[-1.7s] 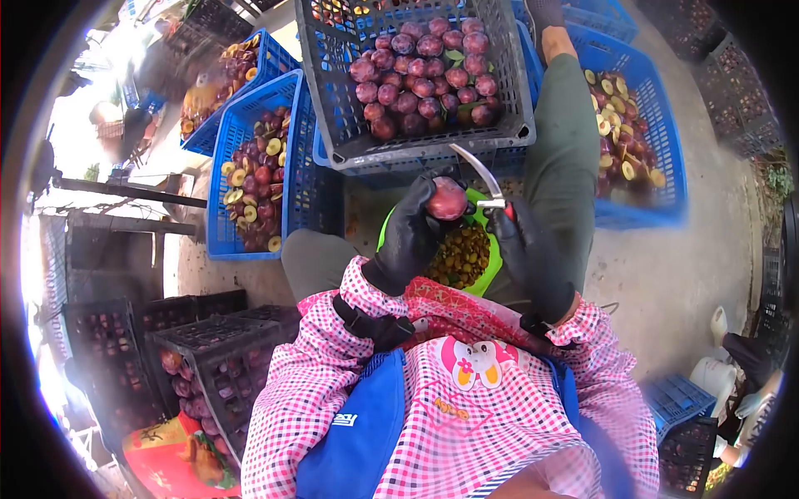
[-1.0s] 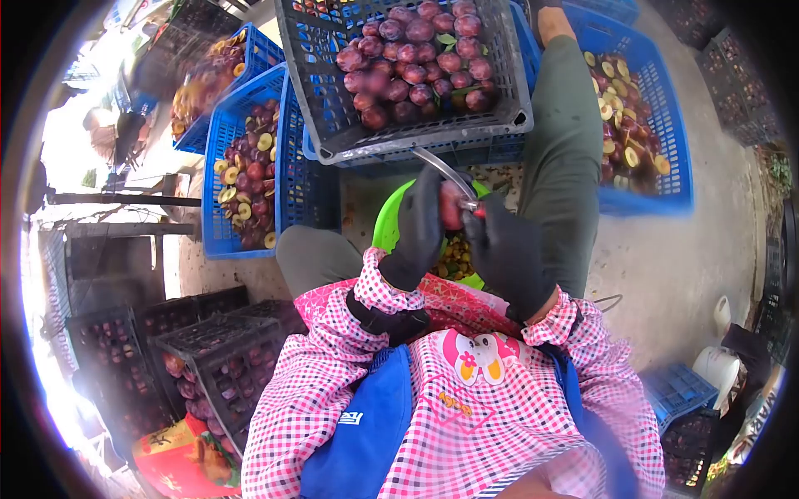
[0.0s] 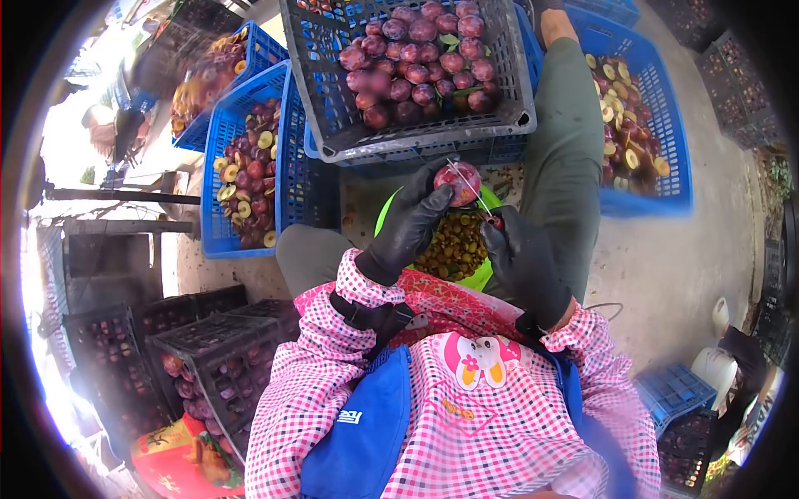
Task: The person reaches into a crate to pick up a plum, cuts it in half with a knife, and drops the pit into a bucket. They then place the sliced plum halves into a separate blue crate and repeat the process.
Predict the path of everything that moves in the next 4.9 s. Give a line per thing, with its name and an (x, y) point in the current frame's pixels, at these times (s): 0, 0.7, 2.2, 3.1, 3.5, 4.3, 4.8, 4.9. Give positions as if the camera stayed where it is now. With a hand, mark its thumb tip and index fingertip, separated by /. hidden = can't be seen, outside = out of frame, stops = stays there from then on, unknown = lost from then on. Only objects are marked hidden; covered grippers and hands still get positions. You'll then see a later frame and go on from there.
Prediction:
curved knife with red handle: (481, 203) (476, 199) (508, 165) (546, 147) (471, 180) (636, 118) (502, 160) (499, 202)
dark red plum: (457, 185) (468, 184) (488, 201) (473, 215) (449, 263) hidden hidden hidden
left hand: (447, 187)/(453, 159) (448, 182)/(470, 164) (469, 198)/(481, 176) (459, 180)/(496, 225) (440, 194)/(479, 219) (390, 77)/(393, 60) (472, 179)/(492, 162) (461, 188)/(485, 174)
right hand: (484, 231)/(490, 223) (472, 226)/(484, 218) (472, 223)/(498, 179) (548, 186)/(519, 176) (475, 231)/(493, 195) (620, 126)/(621, 123) (485, 191)/(489, 160) (486, 211)/(490, 187)

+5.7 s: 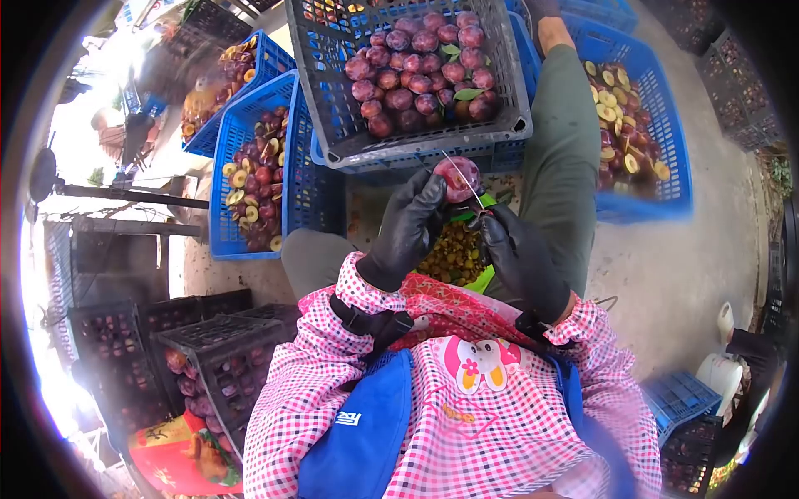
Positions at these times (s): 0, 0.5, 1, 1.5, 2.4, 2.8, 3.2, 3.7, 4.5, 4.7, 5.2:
curved knife with red handle: (476, 196) (473, 192) (471, 197) (471, 201) (485, 173) (442, 309) (464, 206) (657, 106) (514, 141) (470, 184) (464, 201)
reddish purple plum: (456, 180) (461, 178) (463, 183) (459, 185) (475, 208) (466, 241) (458, 270) hidden hidden hidden hidden
reddish purple plum: (398, 100) (398, 100) (398, 100) (398, 100) (398, 100) (398, 100) (398, 100) (398, 100) (455, 142) (452, 195) (456, 208)
left hand: (435, 177)/(460, 164) (439, 174)/(463, 162) (440, 170)/(479, 167) (461, 197)/(461, 165) (451, 199)/(475, 197) (494, 273)/(502, 260) (457, 212)/(492, 223) (318, 89)/(306, 79) (433, 135)/(455, 127) (433, 186)/(459, 177) (453, 205)/(464, 192)
right hand: (483, 225)/(481, 220) (476, 217)/(477, 208) (476, 221)/(476, 208) (474, 229)/(473, 213) (458, 232)/(486, 187) (472, 302)/(467, 273) (466, 255)/(475, 212) (635, 103)/(634, 95) (516, 181)/(512, 169) (483, 218)/(482, 207) (472, 231)/(483, 212)

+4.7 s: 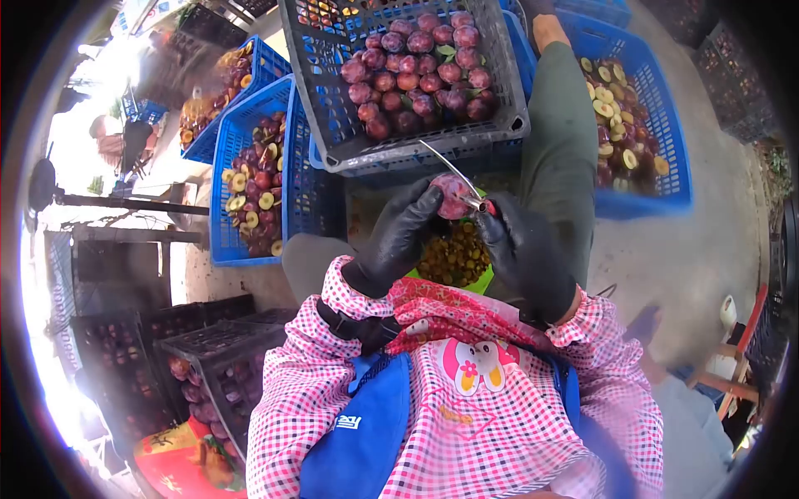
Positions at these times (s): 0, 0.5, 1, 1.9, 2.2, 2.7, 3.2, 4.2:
curved knife with red handle: (468, 185) (463, 202) (475, 193) (463, 200) (468, 196) (467, 196) (468, 195) (486, 189)
reddish purple plum: (451, 196) (454, 209) (444, 185) (447, 187) (457, 183) (460, 182) (459, 188) (473, 240)
left hand: (432, 187)/(457, 178) (451, 206)/(463, 193) (435, 186)/(444, 166) (442, 188)/(449, 174) (445, 180)/(458, 169) (448, 180)/(465, 171) (460, 200)/(451, 167) (459, 212)/(493, 247)
right hand: (483, 219)/(481, 207) (472, 232)/(482, 212) (481, 224)/(484, 218) (464, 228)/(473, 226) (468, 223)/(476, 219) (467, 225)/(475, 217) (466, 225)/(470, 225) (482, 240)/(482, 215)

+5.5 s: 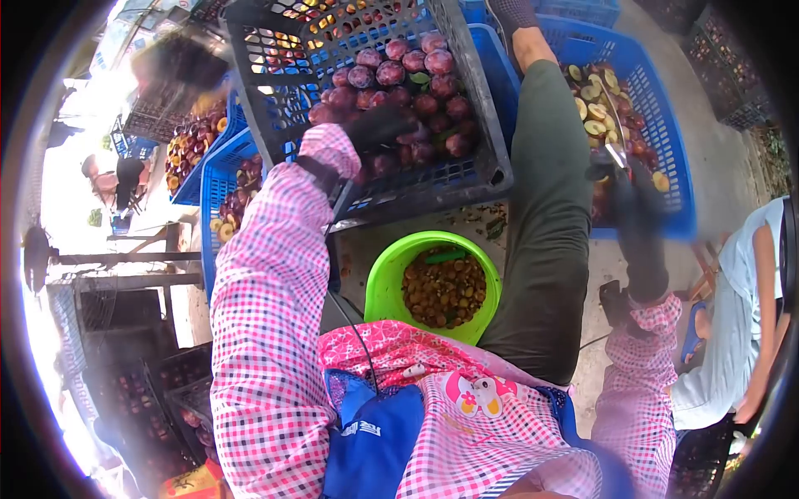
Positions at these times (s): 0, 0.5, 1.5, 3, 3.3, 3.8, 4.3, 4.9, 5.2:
curved knife with red handle: (618, 143) (444, 287) (445, 284) (442, 281) (447, 262) (420, 364) (588, 158) (651, 148) (632, 154)
dusty purple plum: hidden (421, 299) (421, 275) (432, 270) (449, 299) (402, 296) (356, 293) hidden hidden
left hand: (420, 127)/(415, 121) (389, 288)/(426, 277) (407, 286)/(423, 247) (439, 288)/(419, 252) (422, 290)/(441, 268) (462, 337)/(474, 326) (346, 279)/(365, 283) (418, 146)/(412, 136) (436, 152)/(428, 149)
right hand: (613, 175)/(610, 166) (449, 324)/(458, 316) (453, 316)/(464, 310) (444, 313)/(451, 305) (437, 315)/(467, 272) (443, 367)/(447, 339) (583, 205)/(558, 205) (633, 154)/(638, 149) (628, 172)/(627, 165)

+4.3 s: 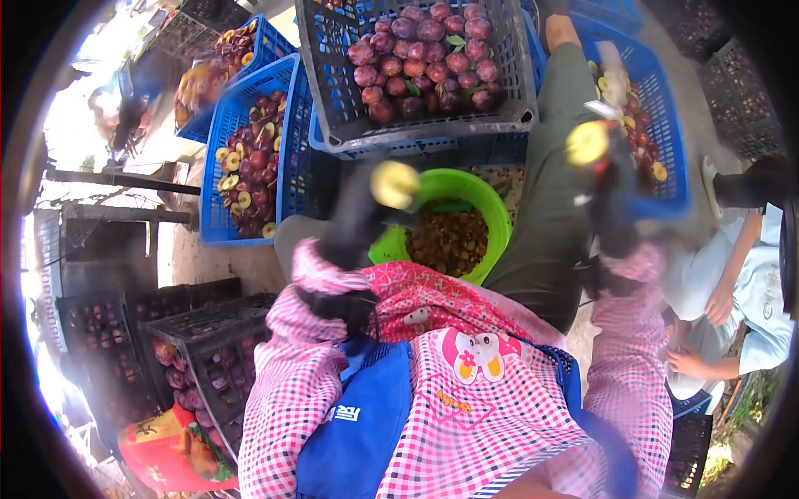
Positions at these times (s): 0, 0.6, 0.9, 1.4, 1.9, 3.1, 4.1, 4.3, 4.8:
curved knife with red handle: (611, 100) (657, 119) (640, 122) (508, 166) (489, 189) (469, 190) (507, 162) (484, 166) (506, 177)
purple plum: hidden hidden hidden (474, 161) (469, 196) (463, 179) (464, 174) (487, 200) (489, 229)
left hand: (385, 173)/(401, 181) (449, 93)/(443, 86) (462, 103)/(454, 102) (446, 136)/(482, 148) (453, 177)/(482, 177) (449, 176)/(470, 169) (464, 182)/(471, 168) (469, 190)/(485, 180) (485, 199)/(496, 233)
right hand: (606, 135)/(584, 135) (642, 120)/(646, 120) (637, 134)/(635, 131) (516, 199)/(515, 191) (485, 219)/(499, 215) (472, 219)/(479, 206) (481, 211)/(494, 193) (470, 224)/(496, 179) (496, 226)/(500, 199)

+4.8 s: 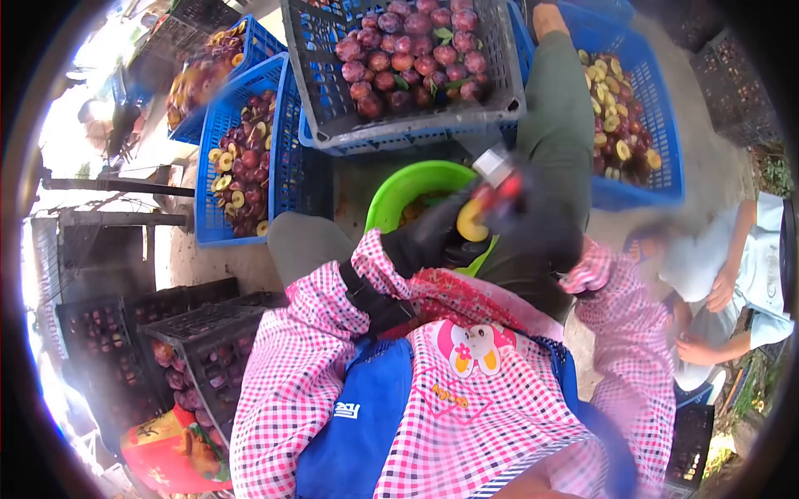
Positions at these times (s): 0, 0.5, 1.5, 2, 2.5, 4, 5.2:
curved knife with red handle: (491, 165) (654, 104) (513, 109) (443, 181) (465, 217) (464, 191) (485, 161)
large red plum: hidden hidden (417, 118) (429, 197) (433, 197) (458, 181) (475, 200)
left hand: (471, 188)/(484, 222) (230, 123)/(224, 125) (394, 116)/(423, 101) (401, 165)/(444, 177) (429, 169)/(449, 189) (445, 178)/(458, 172) (446, 187)/(467, 189)
right hand: (482, 215)/(486, 188) (668, 101)/(663, 84) (517, 146)/(516, 141) (451, 217)/(464, 211) (465, 200)/(458, 205) (463, 216)/(476, 205) (453, 217)/(479, 185)

